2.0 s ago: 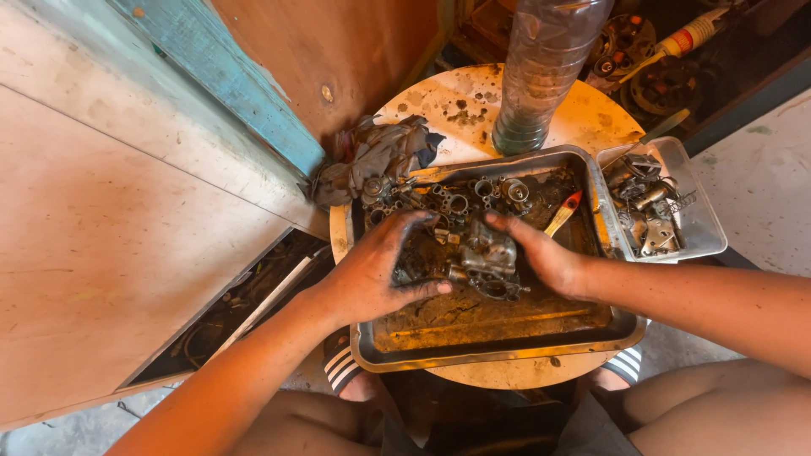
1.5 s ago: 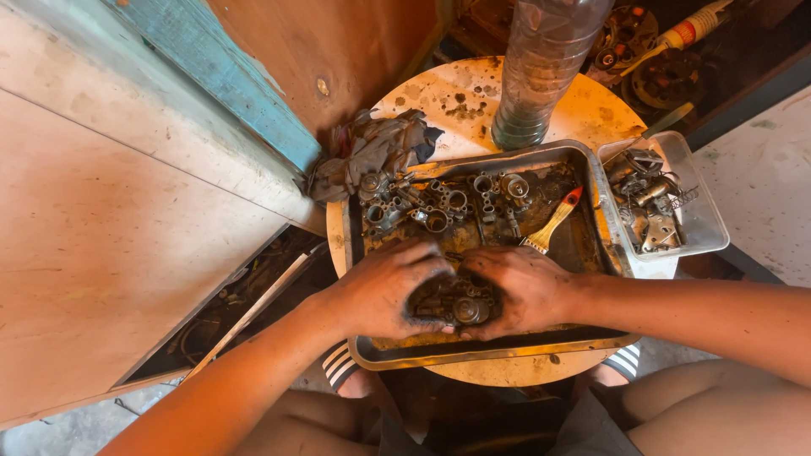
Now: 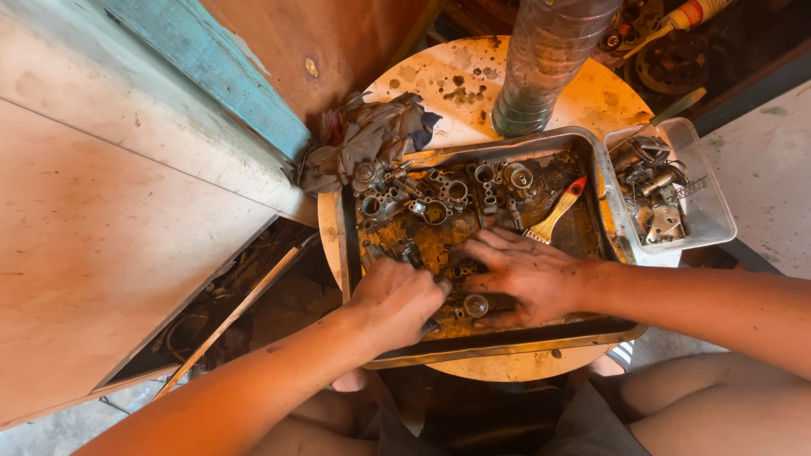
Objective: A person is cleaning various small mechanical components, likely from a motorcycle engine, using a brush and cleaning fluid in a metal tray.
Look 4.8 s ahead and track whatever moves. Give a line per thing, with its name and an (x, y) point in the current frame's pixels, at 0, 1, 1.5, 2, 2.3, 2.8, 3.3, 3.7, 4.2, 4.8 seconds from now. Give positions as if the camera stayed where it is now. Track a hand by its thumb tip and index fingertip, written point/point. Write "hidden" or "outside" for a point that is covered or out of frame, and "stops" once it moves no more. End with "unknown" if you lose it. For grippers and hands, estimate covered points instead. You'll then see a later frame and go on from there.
carburetor body with round bores: (461, 291) (480, 287) (480, 287) (480, 287) (480, 287) (480, 287) (480, 287) hidden hidden hidden
carburetor top with cream float: (474, 305) (491, 225) (482, 230) (485, 225) (535, 156) (514, 145) (522, 133) (510, 179) (547, 193) (517, 199)
left hand: (427, 326)/(420, 303) (471, 264)/(467, 233) (444, 223)/(445, 224) (433, 217)/(437, 219) (451, 273)/(456, 259) (476, 164)/(460, 101) (525, 170)/(540, 77) (493, 162)/(494, 164) (523, 178)/(534, 168) (509, 166)/(505, 153)
right hand: (486, 322)/(472, 291) (499, 202)/(480, 196) (508, 204)/(494, 197) (500, 192)/(481, 195) (559, 123)/(535, 124) (535, 163)/(518, 117) (550, 136)/(536, 125) (539, 201)/(538, 160) (583, 216)/(562, 175) (550, 230)/(549, 197)

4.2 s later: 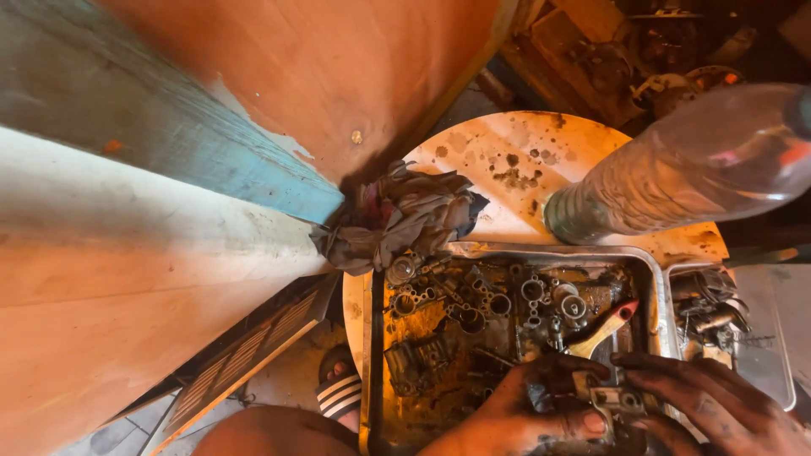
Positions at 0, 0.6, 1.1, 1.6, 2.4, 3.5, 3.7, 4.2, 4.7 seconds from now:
carburetor top with cream float: (608, 403) (567, 374) (560, 381) (568, 406) (545, 401) (536, 408) (533, 404) (524, 401) (511, 398)
clear plastic bottle with blue cap: (678, 171) (678, 171) (678, 171) (678, 171) (678, 171) (736, 268) (763, 258) (758, 266) (730, 282)
left hand: (594, 418)/(598, 372) (575, 381)/(567, 344) (546, 398)/(534, 377) (572, 451)/(558, 411) (569, 444)/(546, 392) (524, 432)/(530, 395) (535, 429)/(524, 377) (515, 401)/(514, 363) (509, 394)/(506, 354)
right hand: (640, 422)/(623, 370) (593, 395)/(596, 354) (575, 404)/(571, 362) (582, 431)/(574, 375) (579, 414)/(572, 370) (707, 315)/(796, 250) (712, 313)/(745, 271) (710, 331)/(696, 300) (708, 333)/(658, 327)

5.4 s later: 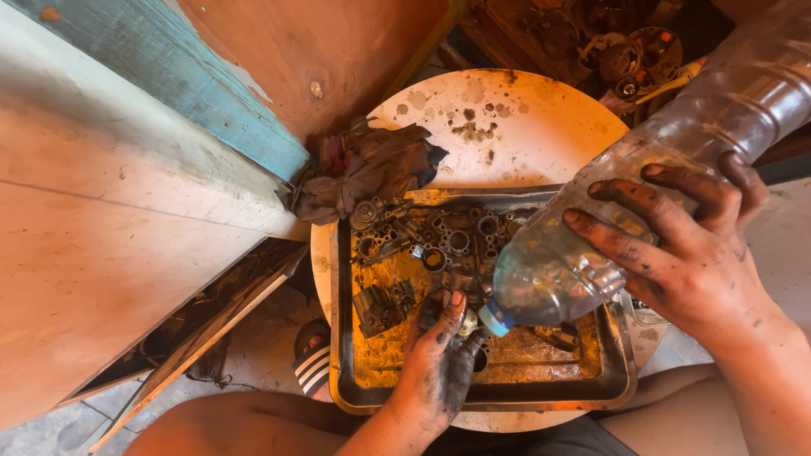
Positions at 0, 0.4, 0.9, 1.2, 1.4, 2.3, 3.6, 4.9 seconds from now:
carburetor top with cream float: (466, 312) (466, 309) (468, 308) (469, 310) (469, 309) (465, 307) (477, 328) (502, 305)
clear plastic bottle with blue cap: (653, 184) (657, 183) (659, 174) (662, 170) (658, 176) (660, 180) (626, 85) (625, 87)
left hand: (457, 298)/(459, 271) (457, 296)/(457, 271) (456, 296)/(456, 273) (461, 299)/(461, 279) (465, 302)/(454, 296) (458, 290)/(417, 281) (492, 349)/(466, 312) (501, 328)/(486, 310)
right hand: (598, 245)/(579, 218) (606, 247)/(585, 214) (637, 239)/(593, 199) (626, 227)/(596, 190) (644, 233)/(586, 203) (645, 240)/(587, 206) (576, 138)/(630, 89) (529, 291)/(522, 295)

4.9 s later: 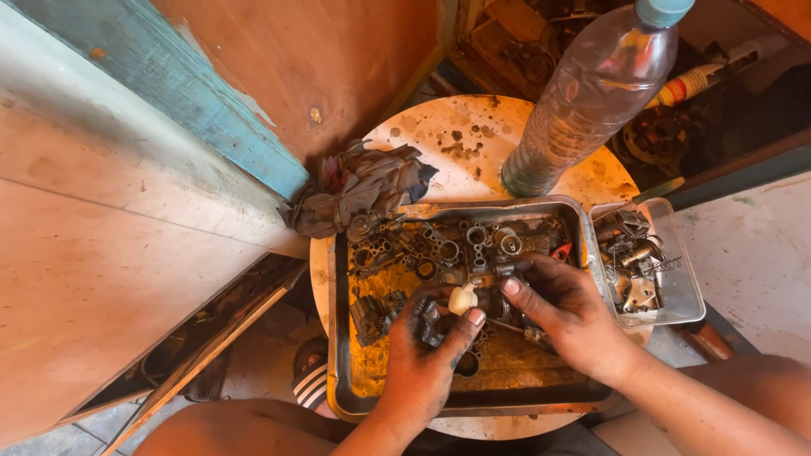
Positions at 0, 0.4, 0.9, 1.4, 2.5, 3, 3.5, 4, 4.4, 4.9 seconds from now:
carburetor top with cream float: (482, 296) (484, 297) (488, 305) (496, 293) (488, 291) (497, 298) (499, 315) (469, 363) (477, 351) (517, 302)
left hand: (479, 314)/(467, 301) (481, 321)/(469, 304) (495, 338)/(488, 324) (479, 327)/(465, 299) (466, 319)/(467, 310) (459, 307)/(474, 312) (440, 387)/(429, 353) (412, 403)/(409, 386) (420, 405)/(409, 382) (448, 370)/(432, 316)
right hand: (506, 283)/(502, 289) (500, 306)/(490, 281) (504, 314)/(489, 275) (514, 290)/(502, 262) (505, 289)/(496, 273) (503, 275)/(516, 284) (487, 328)/(483, 293) (471, 387)/(452, 354) (491, 366)/(463, 343) (509, 297)/(527, 273)

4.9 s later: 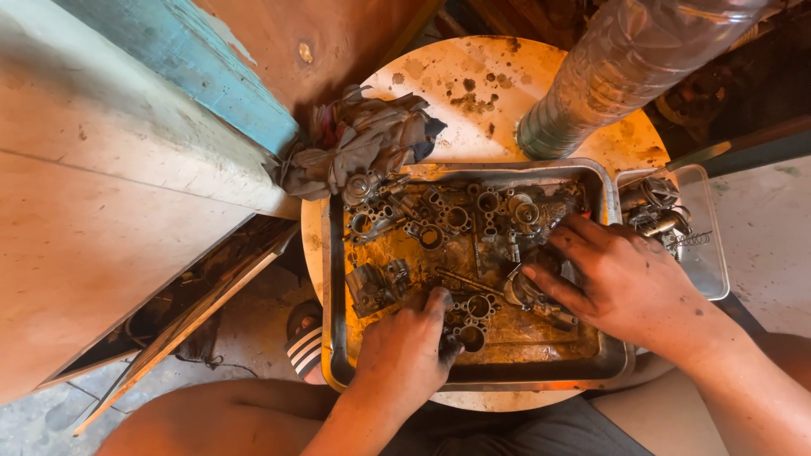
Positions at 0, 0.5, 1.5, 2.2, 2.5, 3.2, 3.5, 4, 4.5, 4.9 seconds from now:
carburetor top with cream float: (539, 281) (522, 305) (476, 333) (497, 334) (486, 327) (472, 333) (492, 327) (494, 322) (482, 320) (474, 342)
left hand: (455, 349)/(440, 291) (414, 361)/(440, 291) (437, 350)/(441, 341) (484, 386)/(476, 320) (516, 387)/(488, 292) (487, 358)/(477, 329) (495, 351)/(486, 324) (479, 303)/(492, 319) (472, 355)/(482, 310) (457, 360)/(474, 320)
right hand: (531, 275)/(551, 249) (487, 309)/(507, 313) (493, 362)/(479, 310) (505, 359)/(492, 314) (485, 320)/(504, 323) (466, 335)/(504, 338) (500, 292)/(516, 318) (502, 298)/(500, 316) (501, 309)/(482, 307) (501, 331)/(474, 319)

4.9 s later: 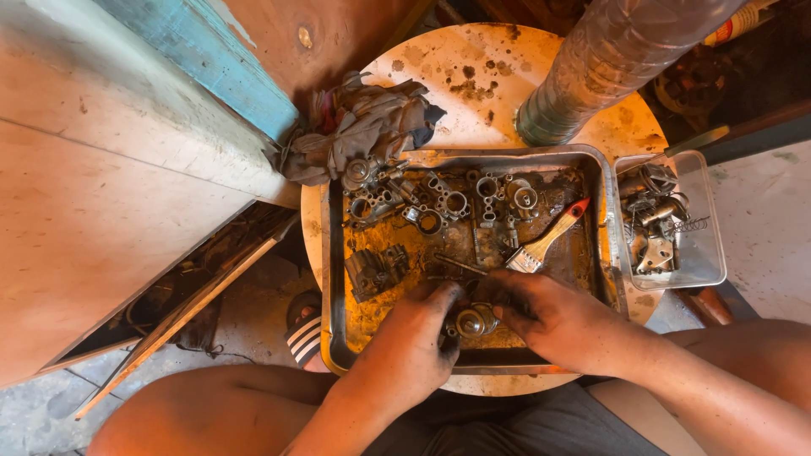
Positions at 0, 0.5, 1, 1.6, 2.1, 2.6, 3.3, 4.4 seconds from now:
carburetor body with round bores: (466, 317) (466, 317) (466, 317) (466, 317) (504, 304) (573, 310) (684, 173) (596, 169)
carburetor top with cream float: (470, 322) (468, 327) (467, 326) (467, 326) (480, 325) (523, 310) (690, 147) (598, 160)
left hand: (453, 339)/(470, 299) (426, 354)/(459, 295) (416, 339)/(430, 305) (465, 358)/(473, 272) (465, 346)/(477, 273) (551, 349)/(521, 283) (492, 267)/(449, 228) (477, 309)/(443, 258)
right hand: (496, 311)/(470, 300) (496, 326)/(477, 283) (535, 315)/(501, 283) (567, 261)/(562, 232) (607, 235)/(594, 210) (540, 373)/(508, 266) (644, 167)/(657, 146) (557, 178)/(591, 162)

